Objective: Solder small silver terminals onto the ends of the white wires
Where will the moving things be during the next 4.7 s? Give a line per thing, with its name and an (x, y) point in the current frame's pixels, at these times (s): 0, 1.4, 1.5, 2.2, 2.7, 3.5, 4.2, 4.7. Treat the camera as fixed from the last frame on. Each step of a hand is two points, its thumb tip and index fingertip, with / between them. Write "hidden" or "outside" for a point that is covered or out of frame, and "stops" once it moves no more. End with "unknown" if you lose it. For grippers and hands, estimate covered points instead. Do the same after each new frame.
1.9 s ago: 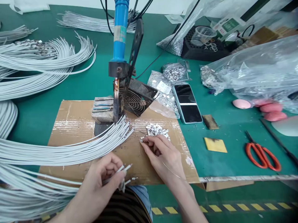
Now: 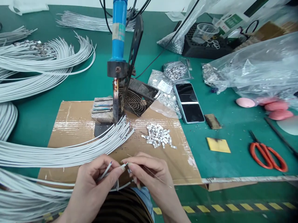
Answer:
bunch of white wires: (49, 193) (50, 191) (50, 191) (49, 193) (51, 189) (50, 183) (49, 180) (50, 180)
small silver terminal: (127, 164) (127, 166) (127, 166) (128, 169) (125, 159) (124, 156) (127, 152) (124, 154)
thin solder wire: (151, 173) (155, 177) (155, 178) (156, 176) (150, 187) (149, 169) (154, 162) (152, 161)
left hand: (123, 166)/(120, 177) (124, 164)/(119, 181) (125, 165)/(120, 181) (121, 167)/(123, 180) (124, 156)/(121, 169) (123, 155)/(118, 163) (122, 155)/(118, 161) (123, 156)/(118, 160)
right hand: (128, 165)/(122, 161) (126, 167)/(121, 163) (127, 168)/(123, 164) (129, 169)/(122, 169) (127, 164)/(121, 162) (126, 157)/(119, 156) (128, 149)/(125, 151) (126, 151)/(124, 154)

